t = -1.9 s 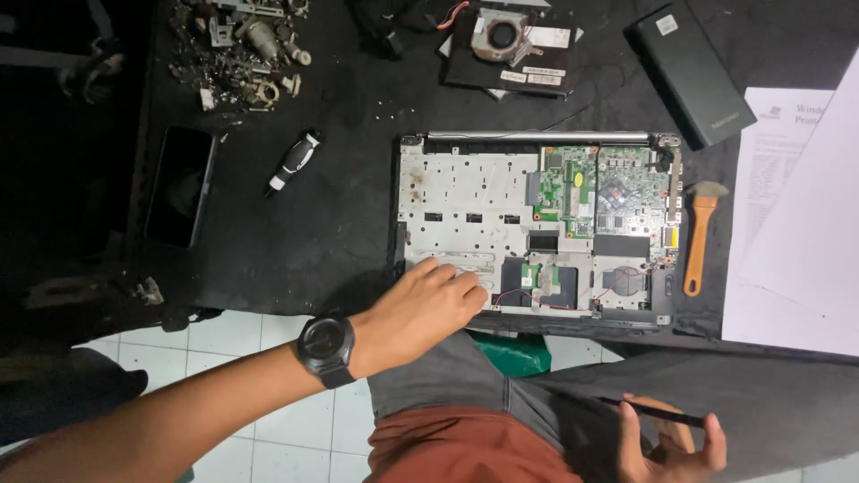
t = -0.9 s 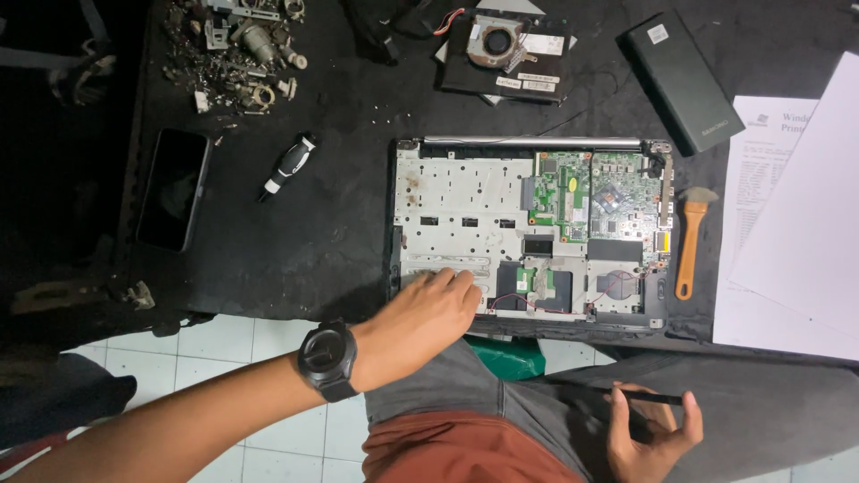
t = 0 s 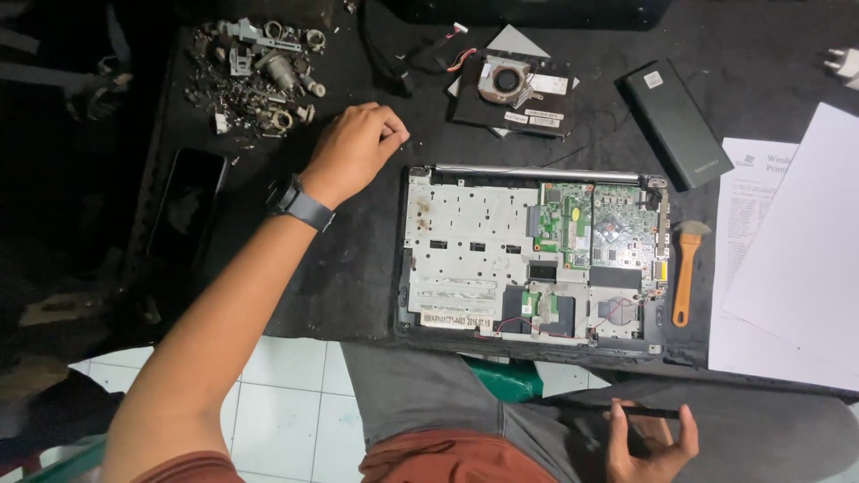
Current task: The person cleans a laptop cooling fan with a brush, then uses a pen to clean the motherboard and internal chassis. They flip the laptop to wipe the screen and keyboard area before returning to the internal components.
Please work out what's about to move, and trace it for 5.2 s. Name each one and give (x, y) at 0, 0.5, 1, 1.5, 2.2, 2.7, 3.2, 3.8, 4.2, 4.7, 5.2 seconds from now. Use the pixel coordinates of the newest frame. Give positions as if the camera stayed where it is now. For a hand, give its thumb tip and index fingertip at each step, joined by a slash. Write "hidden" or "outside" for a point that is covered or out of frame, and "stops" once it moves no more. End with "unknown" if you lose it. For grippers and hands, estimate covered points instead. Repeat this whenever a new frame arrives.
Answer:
black pen-like tweezers: (647, 412) (650, 412) (646, 419) (762, 350) (710, 280) stops
black speaker assembly with red wire: (651, 322) (651, 322) (651, 322) (651, 322) (651, 322) (662, 321) (664, 318) (668, 332) (663, 339) (597, 384) (558, 317)
left hand: (398, 135)/(399, 142) (407, 207)/(400, 212) (417, 271)/(390, 275) (408, 265)/(376, 282) (426, 272)/(423, 259) (674, 338)/(663, 295) (678, 338)/(660, 296) (631, 317)/(624, 288) (516, 303)/(524, 297) (527, 377)/(540, 355) (525, 346)/(525, 355)
right hand: (614, 409)/(684, 406) (619, 410)/(686, 408) (619, 420)/(685, 418) (749, 361)/(840, 334) (710, 293)/(727, 269) (671, 312)/(676, 292) (675, 311)/(677, 292) (659, 316)/(690, 321) (647, 314)/(681, 327) (606, 363)/(633, 358) (613, 356)/(631, 332)

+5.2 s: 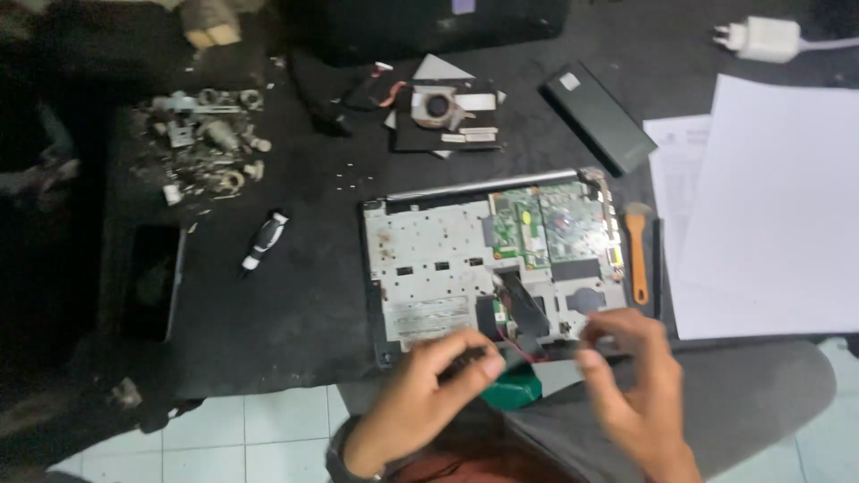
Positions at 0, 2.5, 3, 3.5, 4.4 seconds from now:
orange-handled brush: (638, 252) (482, 337) (449, 266) (412, 365) (540, 328)
black speaker assembly with red wire: (526, 322) (491, 141) stops
left hand: (495, 360)/(500, 366) outside (330, 316)/(345, 283) (383, 303)/(385, 232) (388, 312)/(391, 232)
right hand: (583, 350)/(595, 323) (489, 327)/(486, 328) (425, 298)/(435, 310) (394, 367)/(397, 371) (567, 336)/(555, 330)

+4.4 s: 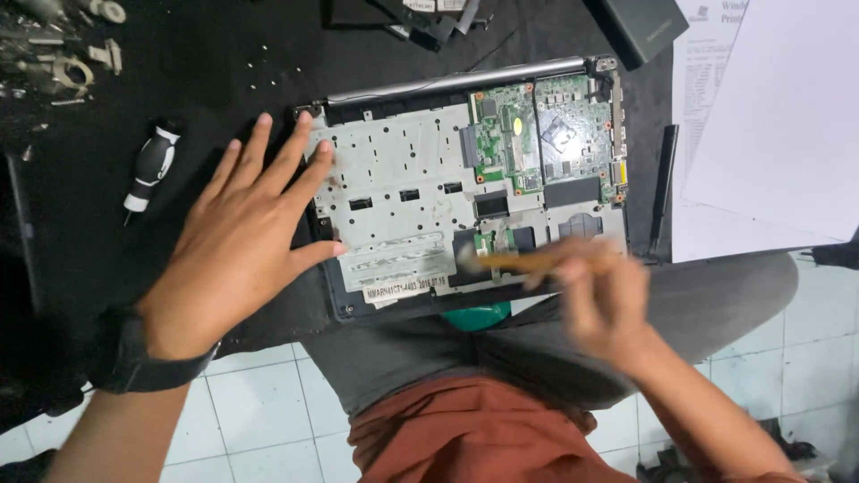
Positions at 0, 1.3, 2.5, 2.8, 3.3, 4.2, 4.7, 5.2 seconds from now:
orange-handled brush: (526, 262) (561, 215) stops
black pen-like tweezers: (663, 185) (668, 157) (571, 241) (571, 241) (566, 241) stops
left hand: (338, 254)/(328, 146) (472, 234)/(461, 146) stops
right hand: (565, 276)/(548, 268) (648, 192)/(666, 201) (552, 239)/(553, 234) (546, 240)/(552, 241) stops

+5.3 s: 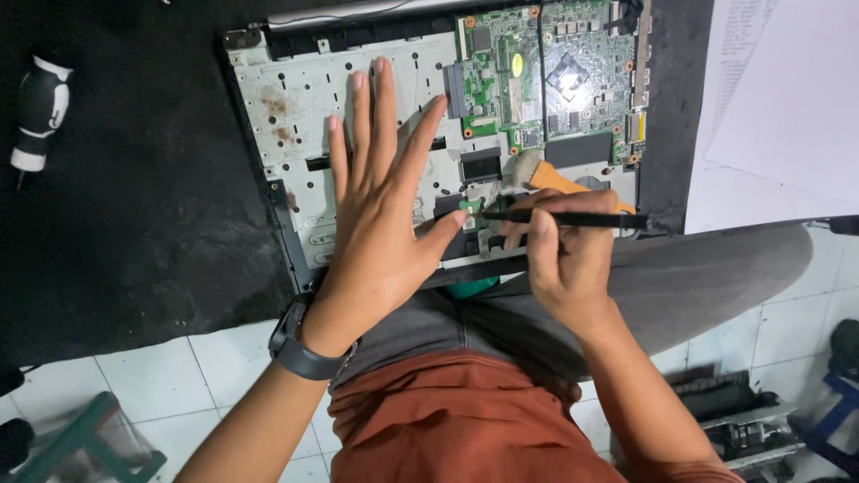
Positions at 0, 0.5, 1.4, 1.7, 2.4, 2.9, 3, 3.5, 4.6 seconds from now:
orange-handled brush: (561, 184) (561, 184) (561, 184) (561, 184) (561, 184) (600, 207) (638, 209) (564, 194) (518, 192)
black pen-like tweezers: (569, 219) (569, 218) (569, 220) (568, 221) (687, 128) (673, 151) stops
left hand: (462, 201)/(445, 100) (459, 201)/(446, 99) (460, 201)/(444, 99) (460, 200)/(445, 99) (450, 203)/(458, 126) (419, 193)/(418, 123) (418, 193)/(418, 124) (417, 190)/(419, 126) (413, 188)/(414, 125)
right hand: (538, 219)/(547, 217) (540, 217)/(548, 217) (539, 218)/(548, 216) (545, 218)/(553, 217) (702, 144)/(733, 132) (646, 233)/(663, 233) (682, 226)/(700, 232) (601, 229)/(582, 234) (565, 205)/(555, 205)

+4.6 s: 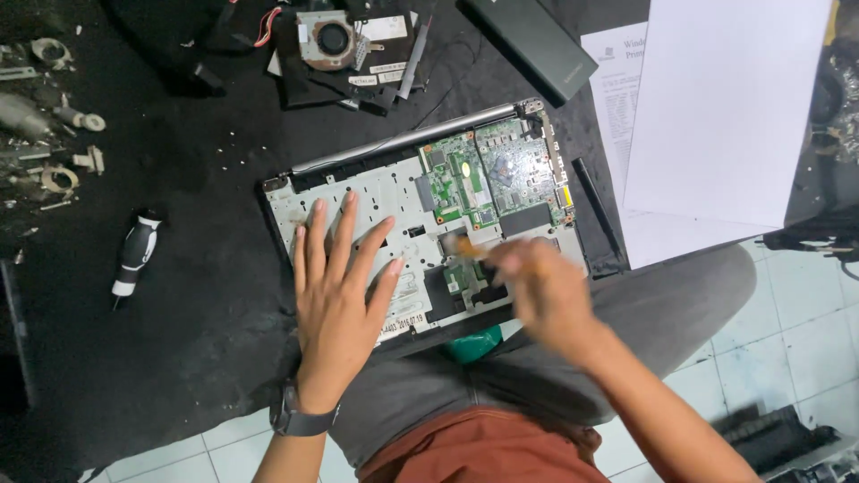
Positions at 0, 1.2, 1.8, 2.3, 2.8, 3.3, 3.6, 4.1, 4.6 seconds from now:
orange-handled brush: (486, 255) (634, 297) (564, 311) (651, 268) (455, 365) (438, 333) (336, 263) (270, 259) (426, 140)
left hand: (400, 264)/(394, 220) (403, 265)/(397, 219) (405, 264)/(398, 218) (405, 265)/(399, 219) (403, 263)/(397, 219) (314, 312)/(322, 278) (283, 427)/(309, 418) (349, 380)/(327, 376) (351, 378)/(312, 366)
right hand: (514, 259)/(508, 260) (664, 318)/(646, 310) (613, 322)/(588, 321) (684, 266)/(651, 271) (489, 373)/(474, 375) (446, 330)/(434, 334) (353, 281)/(326, 302) (272, 250)/(260, 258) (429, 139)/(425, 144)

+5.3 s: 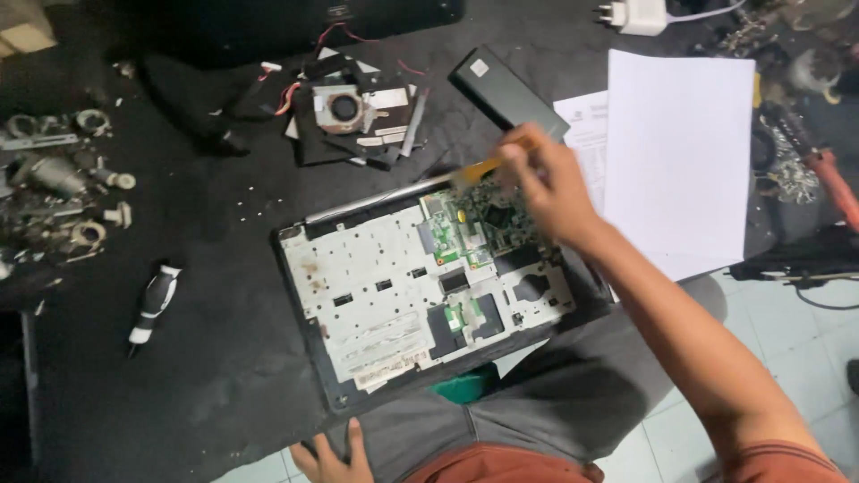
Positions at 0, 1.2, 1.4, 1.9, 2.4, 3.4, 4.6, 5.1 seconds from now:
Acer laptop with exposed motherboard: (427, 284) (427, 284) (427, 284) (427, 284) (448, 278) (454, 285) (407, 210) (406, 203)
orange-handled brush: (490, 164) (576, 179) stops
left hand: (353, 422)/(318, 419) (352, 420)/(327, 418) (315, 449)/(310, 448) (370, 436)/(320, 394) (311, 453)/(317, 409) (470, 415)/(453, 360) (471, 411)/(455, 351) (469, 412)/(454, 352)
right hand: (505, 149)/(500, 161) (551, 230)/(558, 190) (549, 283)/(561, 267) (569, 337)/(580, 297) (573, 331)/(601, 305) (579, 296)/(550, 298) unknown

